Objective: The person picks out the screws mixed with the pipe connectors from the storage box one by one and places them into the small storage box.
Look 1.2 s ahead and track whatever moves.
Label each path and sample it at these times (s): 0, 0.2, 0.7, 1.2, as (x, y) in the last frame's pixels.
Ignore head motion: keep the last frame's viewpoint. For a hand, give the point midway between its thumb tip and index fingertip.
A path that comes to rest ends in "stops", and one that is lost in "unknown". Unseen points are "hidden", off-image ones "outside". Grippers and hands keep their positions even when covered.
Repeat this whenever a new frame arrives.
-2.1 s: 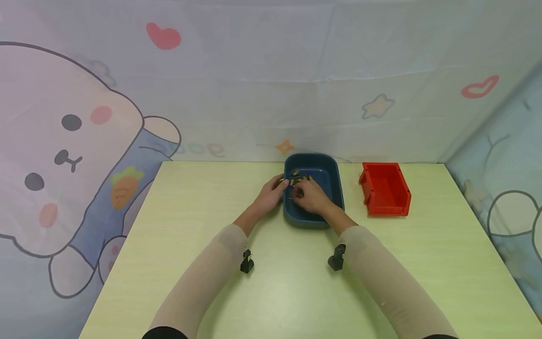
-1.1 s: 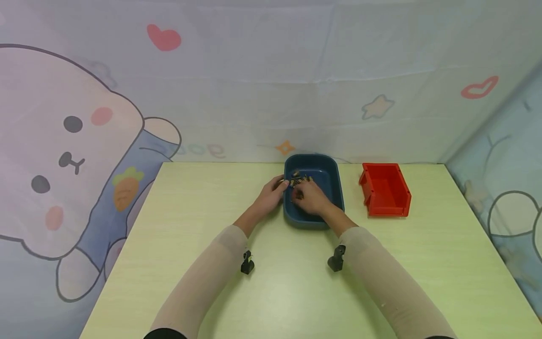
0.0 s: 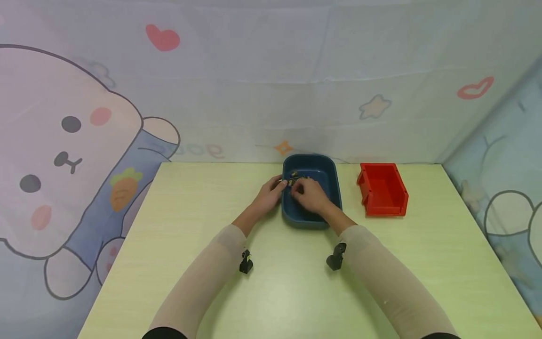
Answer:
right hand: (289, 191) (290, 189) (294, 187) (300, 188)

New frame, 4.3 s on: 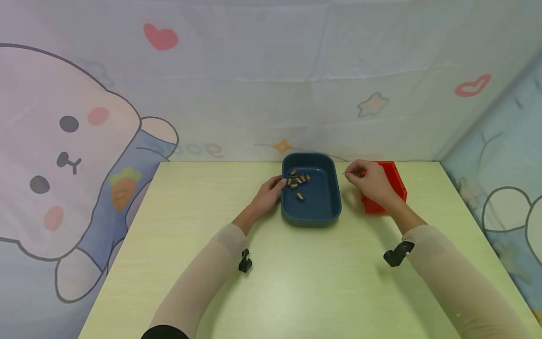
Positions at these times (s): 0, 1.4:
small dark metal screw: (345, 174) (365, 169)
right hand: (339, 175) (360, 171)

